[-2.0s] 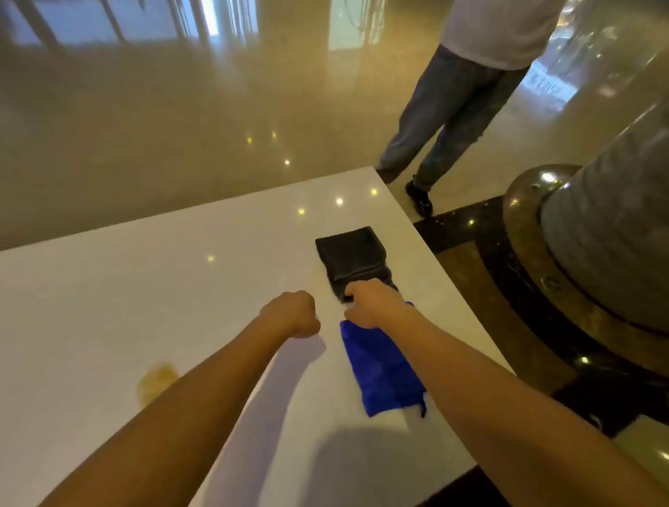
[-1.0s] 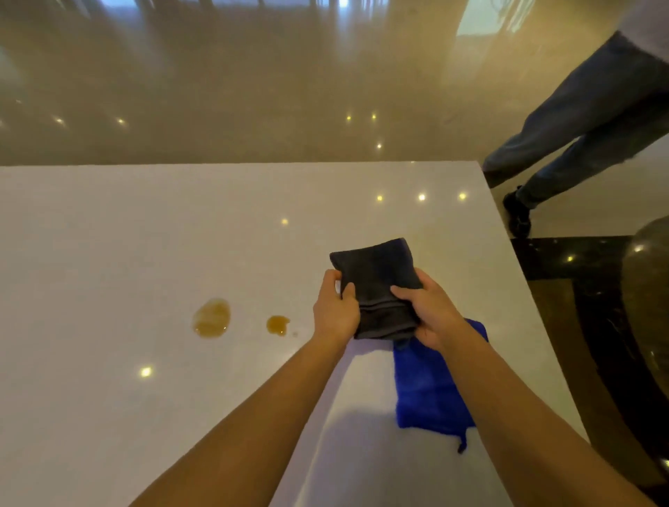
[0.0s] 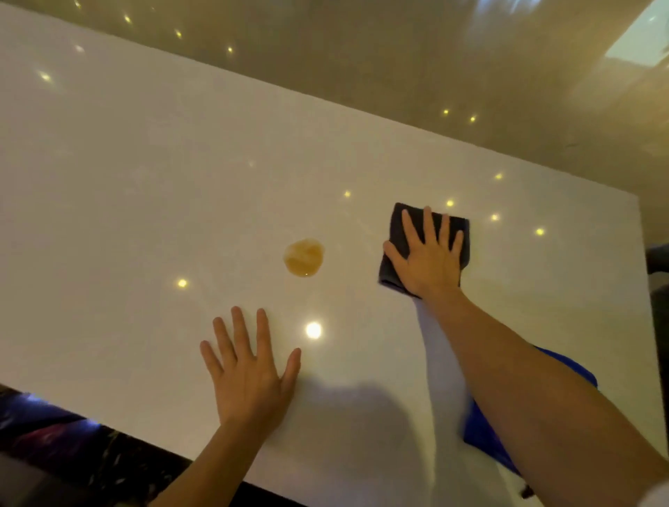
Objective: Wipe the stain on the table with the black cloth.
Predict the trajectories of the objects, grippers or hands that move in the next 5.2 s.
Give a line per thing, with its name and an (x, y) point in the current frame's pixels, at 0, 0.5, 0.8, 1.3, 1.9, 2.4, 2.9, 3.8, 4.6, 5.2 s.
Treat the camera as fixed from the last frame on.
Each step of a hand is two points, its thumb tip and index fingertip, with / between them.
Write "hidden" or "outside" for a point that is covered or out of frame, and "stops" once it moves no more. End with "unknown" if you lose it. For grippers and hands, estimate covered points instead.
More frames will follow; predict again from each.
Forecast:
black cloth: (424, 249) (418, 261) (370, 366) (373, 346) (383, 300) (299, 260) (305, 259) (342, 250) (333, 294) (339, 275)
left hand: (294, 349)/(256, 311) (292, 351)/(256, 313) (293, 349)/(254, 310) (293, 351)/(256, 311) (290, 336)/(256, 303) (252, 297)/(221, 266) (256, 300)/(227, 268) (248, 299)/(224, 266) (249, 299)/(223, 265) (207, 322)/(177, 285)
right hand: (387, 246)/(405, 218) (384, 266)/(388, 233) (335, 389)/(320, 346) (342, 357)/(336, 326) (417, 281)/(388, 273) (286, 260)/(275, 253) (283, 275)/(275, 242) (328, 270)/(314, 240) (323, 320)/(301, 285) (303, 267)/(327, 239)

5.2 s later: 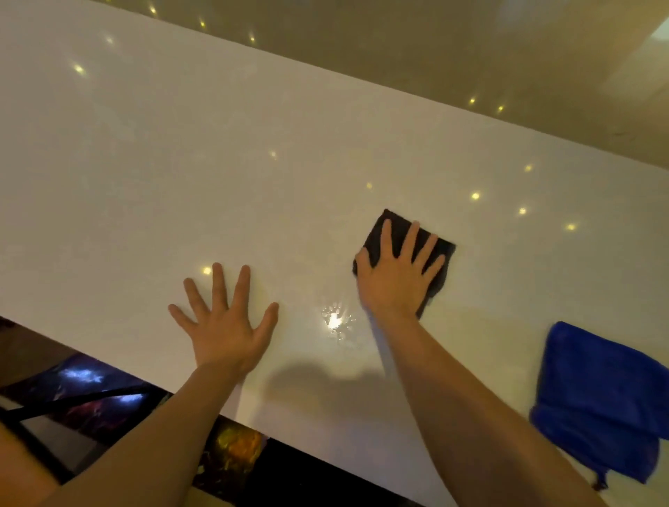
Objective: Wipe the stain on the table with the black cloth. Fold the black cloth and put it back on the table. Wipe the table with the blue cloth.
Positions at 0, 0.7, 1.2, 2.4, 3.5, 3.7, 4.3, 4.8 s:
black cloth: (403, 261) (386, 338) (319, 438) (624, 286) (623, 299) stops
blue cloth: (602, 402) (602, 402) (602, 402) (602, 402) (543, 408) (453, 356) (403, 319) (355, 384)
left hand: (272, 304)/(241, 267) (273, 312)/(259, 280) (292, 410)/(291, 407) (607, 261)/(604, 248) (510, 329)/(506, 336) (417, 294)/(412, 288) (284, 286)/(257, 256) (283, 283)/(256, 255)
right hand: (363, 253)/(385, 226) (345, 338)/(363, 298) (260, 482)/(283, 420) (665, 282)/(663, 261) (586, 356)/(569, 358) (520, 315)/(533, 305) (377, 345)/(352, 318) (321, 423)/(296, 386)

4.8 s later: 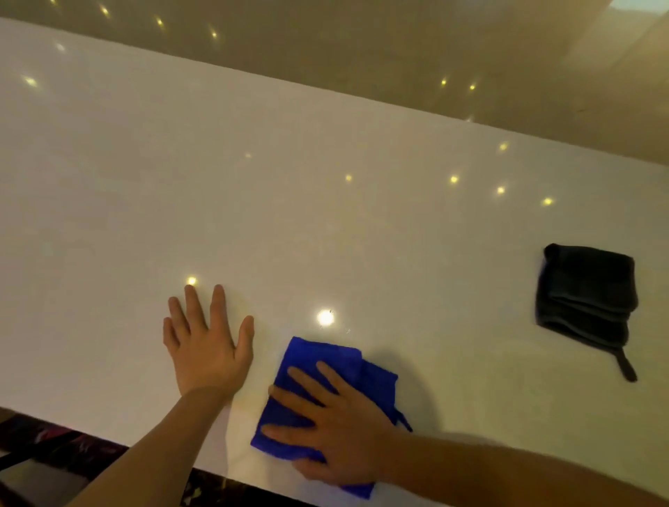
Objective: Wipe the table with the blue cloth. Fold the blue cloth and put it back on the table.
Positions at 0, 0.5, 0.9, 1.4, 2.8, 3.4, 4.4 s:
blue cloth: (329, 413) (386, 225) (303, 437) (373, 258) (362, 452) outside (603, 453)
left hand: (245, 318)/(215, 289) (245, 318)/(215, 288) (233, 318)/(213, 290) (236, 318)/(215, 289) (330, 382)/(321, 383) (359, 502)/(353, 474) (589, 435)/(586, 423)
right hand: (296, 460)/(267, 424) (342, 211)/(357, 184) (281, 487)/(242, 461) (326, 258)/(337, 224) (302, 490)/(314, 407) outside/(375, 494) (649, 431)/(665, 403)

